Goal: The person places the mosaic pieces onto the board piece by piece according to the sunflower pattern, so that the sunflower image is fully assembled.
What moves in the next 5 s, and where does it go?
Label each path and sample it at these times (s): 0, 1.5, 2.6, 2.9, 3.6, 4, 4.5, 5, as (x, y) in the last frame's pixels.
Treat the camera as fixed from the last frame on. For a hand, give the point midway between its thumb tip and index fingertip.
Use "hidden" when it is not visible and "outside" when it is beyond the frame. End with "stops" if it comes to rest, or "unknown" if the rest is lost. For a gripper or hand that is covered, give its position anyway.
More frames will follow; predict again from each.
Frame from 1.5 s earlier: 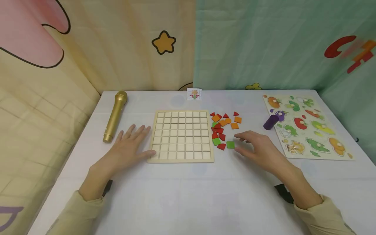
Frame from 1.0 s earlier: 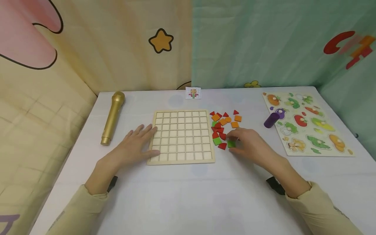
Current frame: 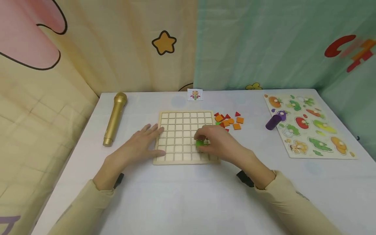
green square tile: (200, 144) (188, 156) stops
red quarter-circle tile: hidden hidden hidden (206, 137) (196, 148) stops
right hand: (195, 146) (217, 125) (216, 126) (204, 136) (195, 149) (195, 146) (218, 125) (219, 126)

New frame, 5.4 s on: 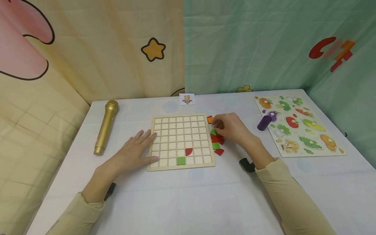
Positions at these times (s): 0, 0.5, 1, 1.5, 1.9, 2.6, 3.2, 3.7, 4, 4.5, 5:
wooden grid board: (181, 141) (181, 141) (181, 141) (181, 141) (181, 141) (181, 141) (181, 141) (181, 141) (181, 141) (186, 142) (190, 141)
green square tile: (213, 132) (213, 131) (190, 143) (179, 150) (180, 151) (185, 150) stops
orange square tile: (210, 120) (210, 120) (210, 120) (210, 120) (210, 120) (211, 121) (212, 122) (211, 124) (205, 126) (191, 135) (189, 137)
right hand: (212, 128) (210, 131) (188, 142) (176, 149) (176, 151) (204, 127) (211, 124) (211, 126) (204, 128) (190, 138) (189, 140)

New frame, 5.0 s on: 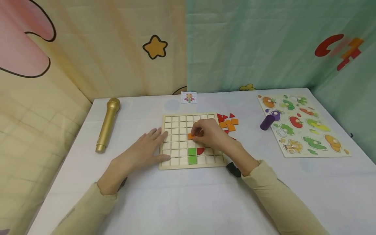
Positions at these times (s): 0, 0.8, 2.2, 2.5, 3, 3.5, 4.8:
orange round tile: (229, 122) hidden hidden (221, 120) (203, 126) (190, 129) (191, 130)
right hand: (191, 139) (205, 126) (225, 121) (221, 119) (201, 124) (188, 126) (203, 116)

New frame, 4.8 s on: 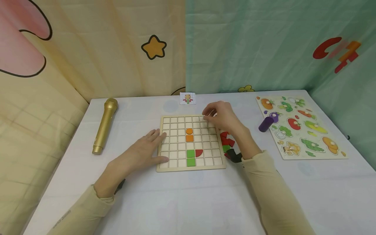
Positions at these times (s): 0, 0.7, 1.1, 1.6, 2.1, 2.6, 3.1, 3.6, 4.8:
orange square tile: (222, 127) (222, 127) (222, 127) (220, 124) (200, 128) (190, 124) stops
right hand: (202, 117) (221, 126) (221, 128) (219, 125) (199, 129) (188, 124) (188, 124) (208, 119) (232, 124)

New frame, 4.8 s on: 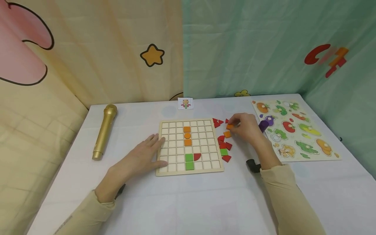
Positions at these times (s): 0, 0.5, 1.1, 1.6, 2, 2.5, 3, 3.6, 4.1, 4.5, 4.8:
orange square tile: (230, 127) (212, 129) (184, 132) (180, 136) stops
orange square tile: (227, 134) (227, 134) (227, 134) (227, 134) (227, 134) (227, 134) (228, 134) (228, 134) (226, 130) (214, 133) (208, 134)
right hand: (228, 127) (210, 130) (182, 133) (178, 137) (178, 137) (187, 132) (213, 130) (227, 134) (224, 131) (213, 134) (205, 136)

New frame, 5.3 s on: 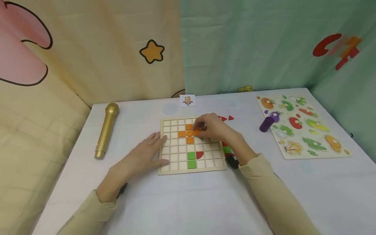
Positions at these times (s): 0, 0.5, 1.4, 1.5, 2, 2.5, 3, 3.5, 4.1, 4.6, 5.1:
small red triangle tile: (230, 118) (230, 118) (230, 118) (230, 118) (230, 118) (230, 118) (230, 118) (230, 116) (228, 116) (199, 122) (194, 127)
right hand: (194, 134) (194, 132) (189, 132) (189, 133) (181, 139) (186, 135) (196, 127) (224, 116) (225, 116) (197, 124) (193, 126)

